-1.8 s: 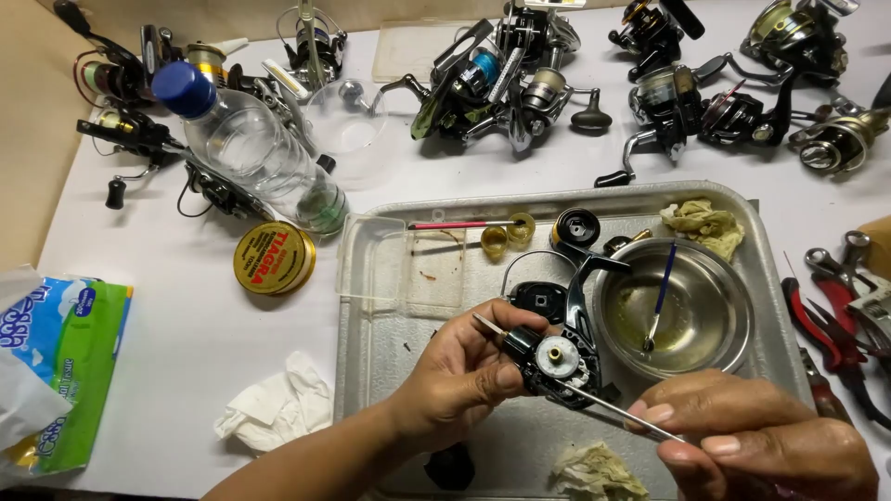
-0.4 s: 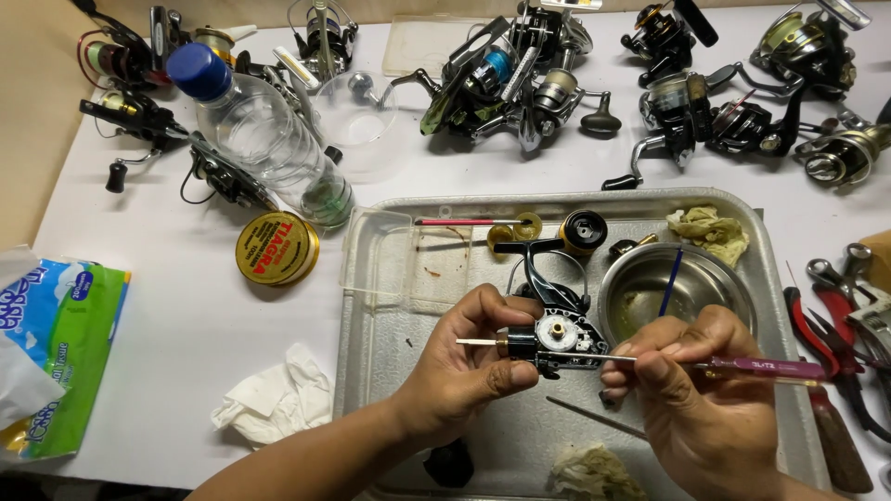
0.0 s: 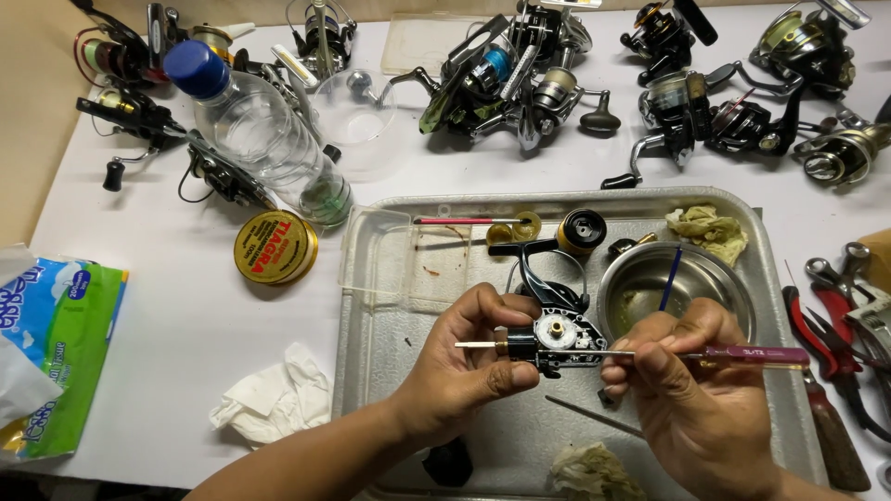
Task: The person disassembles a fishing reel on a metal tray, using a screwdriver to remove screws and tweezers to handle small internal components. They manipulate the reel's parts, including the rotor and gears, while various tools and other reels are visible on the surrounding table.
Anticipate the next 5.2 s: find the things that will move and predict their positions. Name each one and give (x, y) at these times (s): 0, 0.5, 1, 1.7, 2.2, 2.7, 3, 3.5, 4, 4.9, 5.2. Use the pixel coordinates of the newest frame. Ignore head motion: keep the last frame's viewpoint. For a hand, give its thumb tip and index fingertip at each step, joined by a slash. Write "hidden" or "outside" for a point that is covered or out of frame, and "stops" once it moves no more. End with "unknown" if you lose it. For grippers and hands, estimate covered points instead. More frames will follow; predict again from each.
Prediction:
black fishing reel body with silver gear: (554, 331) (557, 330) (559, 331) (562, 337) (568, 344) (569, 344) (570, 343) (570, 344) (565, 340) (556, 349) (552, 350)
pink-handled screwdriver: (699, 355) (697, 349) (711, 348) (735, 379) (729, 423) (736, 402) (735, 398) (781, 405) (726, 371) (594, 390) (586, 376)
left hand: (531, 375)/(516, 330) (537, 374)/(518, 333) (536, 374)/(526, 328) (538, 378)/(536, 329) (541, 378)/(549, 326) (543, 374)/(554, 325) (544, 376)/(554, 325) (546, 380)/(551, 330) (546, 381)/(545, 335) (560, 395)/(551, 343) (560, 395)/(553, 343)
right hand: (651, 353)/(668, 352) (655, 347)/(674, 346) (670, 344)/(692, 344) (667, 375)/(700, 377) (648, 404)/(676, 400) (656, 389)/(687, 387) (657, 386)/(696, 385) (714, 392)/(755, 383) (667, 381)/(654, 352) (587, 386)/(584, 378) (578, 378)/(588, 368)

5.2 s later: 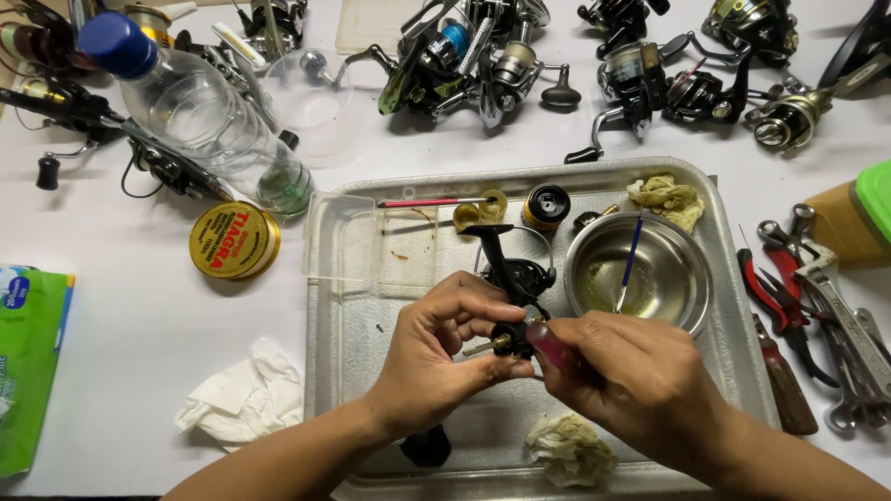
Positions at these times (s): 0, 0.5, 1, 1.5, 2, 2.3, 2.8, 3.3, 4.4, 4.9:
black fishing reel body with silver gear: (517, 324) (518, 321) (480, 346) (447, 393) (452, 386) (473, 392) stops
pink-handled screwdriver: (551, 348) (558, 344) (620, 335) (568, 348) (549, 378) (560, 375) (567, 384) (571, 363) (540, 398) (564, 405)
tiny metal spring pin: hidden hidden hidden hidden hidden hidden (543, 392) (550, 373) (498, 374) (548, 332)
left hand: (527, 369)/(518, 318) (525, 363)/(520, 315) (471, 390)/(452, 355) (439, 424)/(427, 422) (448, 412)/(435, 396) (496, 395)/(505, 383) (535, 397)/(544, 402) (546, 374)/(550, 371) (490, 372)/(490, 371) (542, 326)/(542, 329)
right hand: (544, 351)/(554, 340) (550, 347)/(556, 339) (587, 358)/(592, 352) (553, 371)/(561, 359) (551, 389)/(549, 377) (555, 399)/(557, 378) (557, 395)/(562, 384) (548, 387)/(565, 365) (546, 418)/(556, 395) (734, 357)/(722, 338)

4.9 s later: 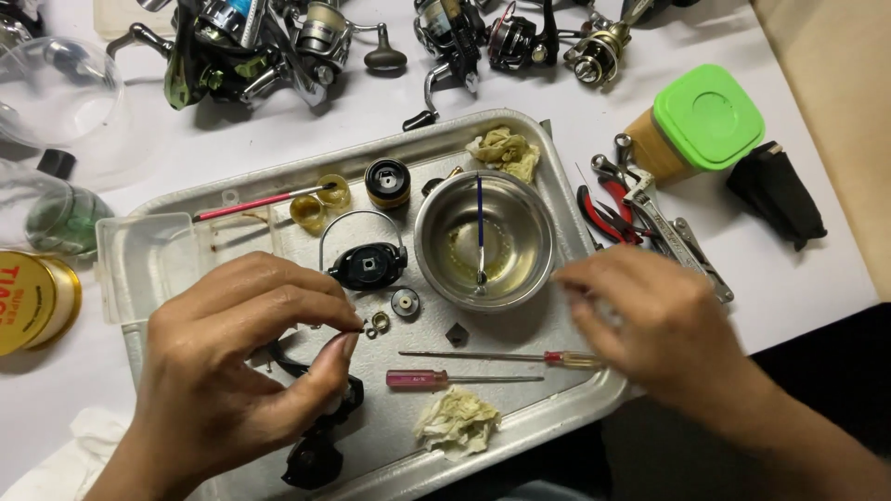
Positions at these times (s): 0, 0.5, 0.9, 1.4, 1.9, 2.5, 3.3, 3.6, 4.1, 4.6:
dark-handled cutting pliers: (629, 230) (627, 231) (657, 241) (529, 385) (506, 346) (484, 347) (462, 348) (456, 351) (441, 346) (433, 342)
tiny metal spring pin: (362, 330) (374, 334) (366, 336) (365, 357) (366, 356) (363, 351) (363, 352) hidden hidden hidden
left hand: (354, 326)/(354, 329) (365, 331)/(366, 334) (360, 330)/(357, 334) (353, 349)/(360, 346) (358, 345)/(356, 344) (353, 338)/(353, 341) (350, 339)/(354, 341) (343, 342)/(352, 350) (328, 343)/(326, 364) (333, 337)/(335, 340)
right hand: (572, 296)/(559, 281) (627, 238)/(649, 235) (677, 213)/(682, 215) (514, 442)/(488, 414) (502, 370)/(508, 349) (487, 371)/(511, 340) (480, 370)/(494, 353) (479, 370)/(497, 361) (470, 366)/(484, 358) (458, 360)/(475, 356)

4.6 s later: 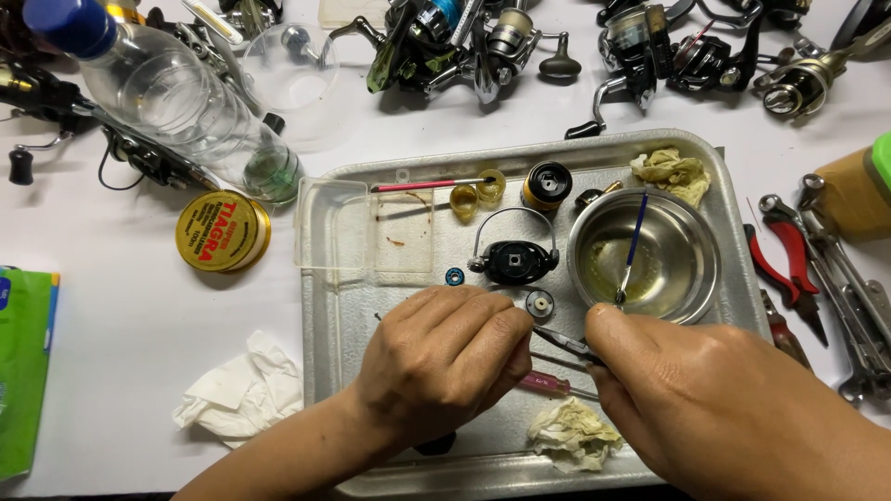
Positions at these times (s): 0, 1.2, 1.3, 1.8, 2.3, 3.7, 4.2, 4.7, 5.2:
dark-handled cutting pliers: (582, 349) (677, 352) (686, 356) (636, 377) (621, 368) (833, 251) (782, 255) stops
tiny metal spring pin: hidden (541, 330) (544, 333) hidden hidden hidden (494, 306) (529, 401) (488, 393)
left hand: (521, 320)/(520, 324) (531, 324)/(537, 325) (534, 324)/(537, 325) (544, 334)/(546, 330) (543, 349)/(544, 329) (529, 318)/(524, 318) (486, 302)/(492, 306) (517, 401)/(524, 406) (479, 395)/(482, 387)
right hand: (606, 374)/(629, 374) (664, 370)/(704, 356) (675, 375)/(711, 364) (636, 401)/(673, 384) (629, 392)/(657, 375) (849, 255)/(864, 266) unknown

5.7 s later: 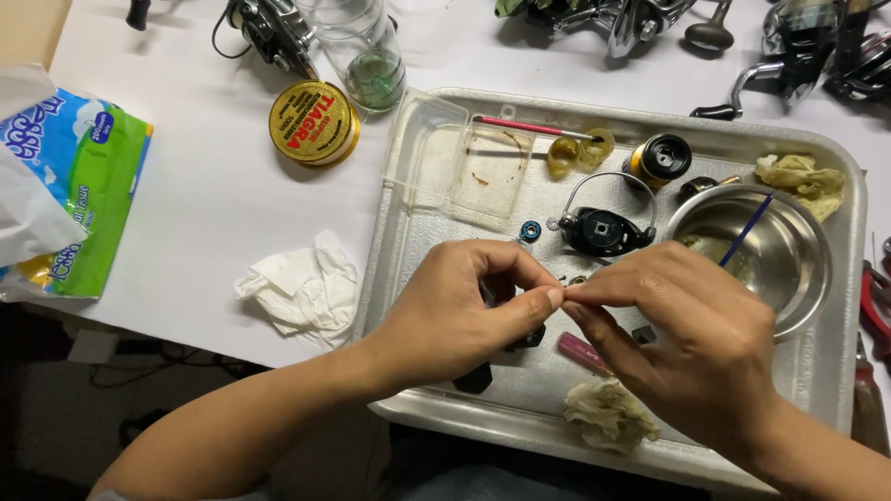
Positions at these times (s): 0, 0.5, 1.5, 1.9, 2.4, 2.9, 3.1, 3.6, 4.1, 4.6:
black fishing reel body with silver gear: (523, 334) (513, 324) (575, 274) (632, 245) (624, 265) (626, 266) (624, 264) (620, 254) (603, 221) (603, 220)
pink-handled screwdriver: (590, 358) (590, 358) (590, 358) (590, 358) (590, 358) (590, 358) (590, 358) (590, 358) (590, 358) (612, 368)
tiny metal spring pin: (564, 294) (590, 285) (665, 304) (670, 288) (631, 279) (622, 275) (617, 272) hidden hidden hidden
left hand: (561, 295)/(558, 307) (502, 305)/(506, 290) (548, 313)/(550, 280) (611, 274)/(614, 233) (593, 283)/(594, 247) (594, 282)/(596, 252) (592, 282)/(592, 251) (595, 279)/(597, 242) (577, 244)/(580, 206) (577, 243)/(580, 204)
right hand: (563, 301)/(576, 295) (592, 286)/(607, 284) (674, 307)/(684, 300) (683, 291)/(693, 285) (647, 293)/(647, 278) (635, 290)/(633, 275) (631, 287)/(627, 272) (630, 280)/(630, 256) (666, 288)/(681, 282) (634, 360)/(656, 359)

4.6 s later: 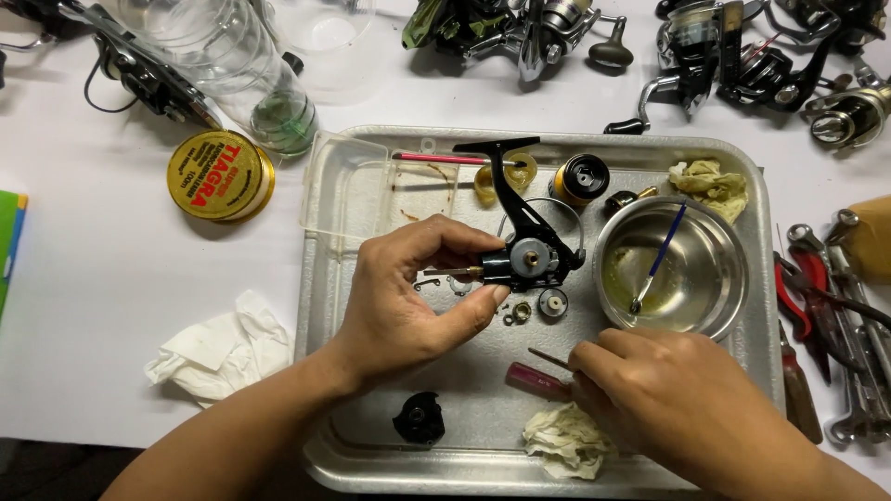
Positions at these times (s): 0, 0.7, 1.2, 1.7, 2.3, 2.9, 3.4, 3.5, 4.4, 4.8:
black fishing reel body with silver gear: (529, 255) (543, 279) (566, 315) (567, 320) (569, 324) (571, 328) (567, 321) (564, 319) (559, 306) (563, 306)
pink-handled screwdriver: (564, 391) (652, 390) (767, 376) (727, 411) (696, 414) (667, 409) (789, 422) (824, 430) (590, 410) (597, 426)
left hand: (502, 290)/(500, 250) (512, 316)/(515, 272) (532, 345)/(537, 306) (535, 350)/(539, 312) (539, 354)/(541, 315) (538, 355)/(542, 320) (537, 350)/(537, 315) (535, 348)/(534, 313) (535, 339)/(530, 302) (534, 342)/(533, 303)
right hand: (582, 384)/(601, 380) (646, 406)/(625, 369) (787, 392)/(817, 355) (741, 444)/(714, 394) (677, 442)/(699, 403) (642, 447)/(677, 415) (785, 448)/(818, 413) (761, 369)/(767, 438) (582, 365)/(567, 343) (599, 365)/(571, 352)

